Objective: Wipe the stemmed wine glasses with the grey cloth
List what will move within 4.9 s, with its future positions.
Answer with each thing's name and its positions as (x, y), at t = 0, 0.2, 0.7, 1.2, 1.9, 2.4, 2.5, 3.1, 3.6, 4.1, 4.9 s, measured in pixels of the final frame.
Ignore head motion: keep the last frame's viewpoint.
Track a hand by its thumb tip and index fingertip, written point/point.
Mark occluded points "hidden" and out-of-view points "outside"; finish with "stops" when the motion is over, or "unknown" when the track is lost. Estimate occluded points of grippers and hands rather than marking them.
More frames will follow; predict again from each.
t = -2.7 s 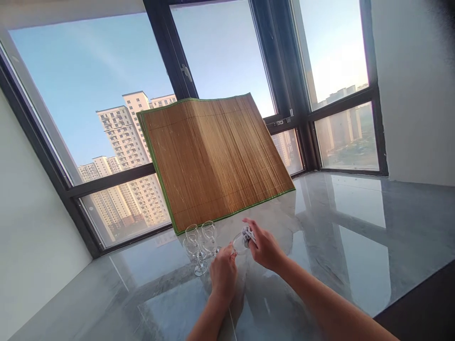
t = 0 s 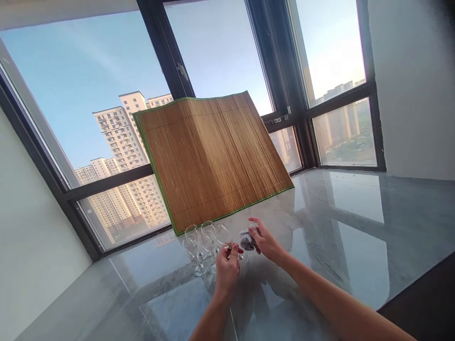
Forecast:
grey cloth: (247, 242) (245, 249) (248, 254) (253, 240) (250, 262) (245, 263) (245, 260) (255, 236) (264, 230) (250, 235) (248, 242)
stemmed wine glass: (224, 240) (225, 241) (234, 242) (229, 244) (236, 247) (237, 242) (239, 240) (251, 222) (253, 218) stops
stemmed wine glass: (209, 250) (209, 250) (209, 250) (209, 250) (209, 250) (209, 250) (209, 250) (209, 250) (213, 246) (232, 239) (229, 240)
left hand: (238, 243)/(241, 252) (238, 244)/(240, 253) (246, 248)/(246, 248) (245, 248)/(246, 253) (241, 256)/(238, 250) unknown
right hand: (248, 226)/(248, 220) (237, 243)/(237, 230) (239, 249)/(239, 238) (253, 232)/(252, 226) (247, 250)/(241, 244) (243, 254)/(241, 252) (244, 252)/(242, 251) (255, 230)/(254, 232) (264, 224)/(263, 224) (250, 239)/(248, 235) (247, 245)/(243, 216)

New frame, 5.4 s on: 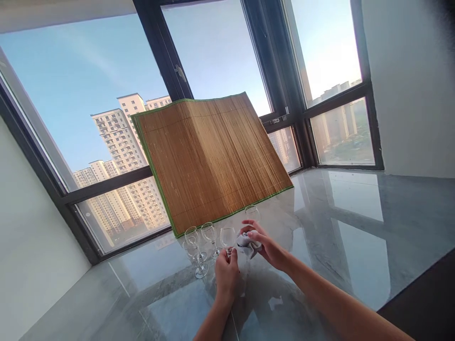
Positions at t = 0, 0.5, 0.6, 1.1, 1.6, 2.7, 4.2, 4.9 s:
grey cloth: (248, 243) (246, 248) (243, 250) (232, 250) (240, 250) (248, 233) (250, 237) (263, 221)
stemmed wine glass: (228, 242) (231, 241) (229, 241) (222, 241) (224, 241) (233, 242) (224, 239) (240, 248)
left hand: (236, 247)/(237, 253) (247, 252)/(242, 251) (243, 253)/(240, 256) (237, 250)/(235, 254) (239, 248)/(238, 253) (233, 253)/(235, 255) (234, 246)/(235, 248) (251, 256)/(244, 254)
right hand: (249, 234)/(244, 224) (248, 247)/(242, 225) (245, 244)/(239, 227) (247, 266)/(227, 235) (244, 258)/(239, 224) (249, 235)/(247, 216) (248, 233)/(249, 219) (261, 221)/(269, 201)

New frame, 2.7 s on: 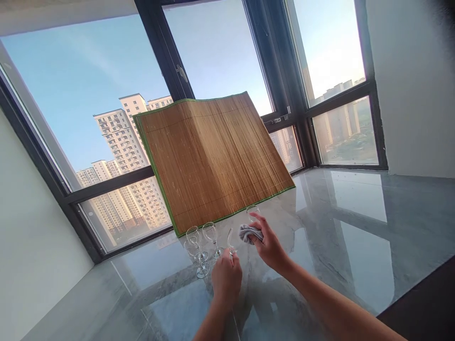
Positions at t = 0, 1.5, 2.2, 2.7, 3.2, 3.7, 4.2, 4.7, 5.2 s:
grey cloth: (250, 233) (252, 237) (265, 221) (272, 222) (248, 239) (247, 253) (254, 246) (250, 244) (234, 255)
stemmed wine glass: (234, 242) (225, 239) (242, 248) (260, 228) stops
stemmed wine glass: (195, 257) (195, 257) (195, 257) (195, 257) (195, 257) (195, 257) (193, 252) (207, 251) (226, 256)
left hand: (234, 253)/(236, 255) (235, 246)/(236, 249) (252, 256)/(246, 254) (266, 239)/(262, 240) (224, 264)/(224, 265) (199, 261)/(191, 256) (203, 257)/(199, 255) (213, 254)/(210, 253) (225, 267)/(229, 256)
right hand: (251, 236)/(248, 216) (250, 233)/(251, 219) (263, 221)/(270, 202) (268, 224)/(283, 204) (251, 243)/(244, 230) (252, 257)/(243, 241) (265, 250)/(253, 241) (257, 250)/(248, 243) (243, 258)/(231, 251)

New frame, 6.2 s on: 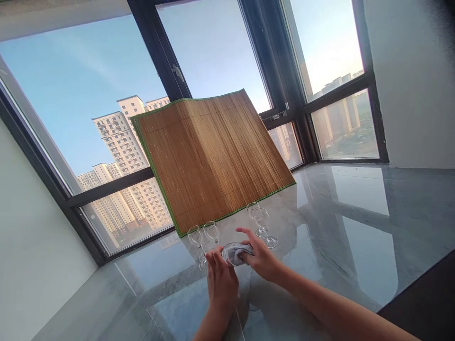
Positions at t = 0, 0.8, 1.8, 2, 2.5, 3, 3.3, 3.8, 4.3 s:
grey cloth: (240, 254) (242, 252) (249, 236) (249, 240) (245, 251) (245, 253) (242, 251) (249, 239) (243, 248)
stemmed wine glass: (230, 254) (207, 249) (237, 225) stops
stemmed wine glass: (213, 235) (213, 235) (213, 235) (213, 235) (213, 235) (210, 240) (228, 243) (228, 242) (231, 248)
left hand: (224, 261)/(224, 250) (218, 258)/(218, 251) (241, 222)/(246, 228) (242, 227)/(245, 230) (221, 251)/(211, 242) (225, 247)/(215, 240) (231, 255)/(227, 243) (229, 253)/(226, 239) (232, 259)/(234, 245)
right hand: (240, 255)/(235, 233) (244, 252)/(238, 233) (252, 241)/(246, 226) (250, 244)/(244, 231) (247, 254)/(238, 239) (248, 256)/(238, 246) (245, 254)/(234, 243) (250, 240)/(242, 225) (243, 245)/(239, 229)

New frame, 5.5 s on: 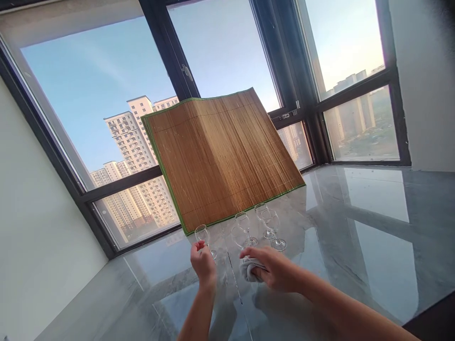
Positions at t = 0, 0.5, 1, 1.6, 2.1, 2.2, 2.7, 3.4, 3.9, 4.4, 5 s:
grey cloth: (251, 269) (247, 275) (249, 262) (243, 257) (259, 240) (259, 239) (259, 242) (255, 245) (248, 261) (288, 214) (297, 214)
stemmed wine glass: (204, 240) (204, 240) (215, 244) (232, 252) (241, 252) (241, 251) (233, 242) (231, 241) (215, 241) (227, 239) (230, 243)
right hand: (255, 270)/(242, 258) (254, 275)/(240, 256) (256, 266)/(242, 247) (254, 262)/(240, 254) (261, 243)/(257, 230) (261, 242)/(258, 230) (260, 245)/(257, 230) (256, 247)/(253, 223) (254, 267)/(240, 240) (288, 215)/(294, 202) (297, 215)/(301, 205)

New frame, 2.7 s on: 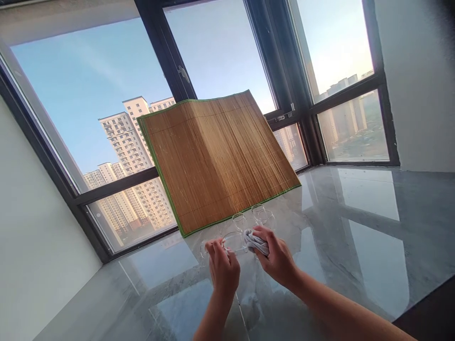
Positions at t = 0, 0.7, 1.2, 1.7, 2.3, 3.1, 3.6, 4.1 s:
grey cloth: (256, 242) (253, 246) (246, 262) (285, 214) (293, 214) (289, 217) stops
stemmed wine glass: (230, 243) (228, 242) (213, 242) (225, 240) (228, 244) (220, 240) (201, 242) (202, 242)
left hand: (226, 250)/(226, 241) (229, 254)/(224, 248) (218, 249)/(219, 247) (235, 247)/(231, 243) unknown
right hand: (258, 245)/(254, 231) (253, 247)/(250, 224) (252, 267)/(237, 241) (284, 215)/(290, 202) (293, 215)/(298, 205) (291, 217)/(293, 207) stops

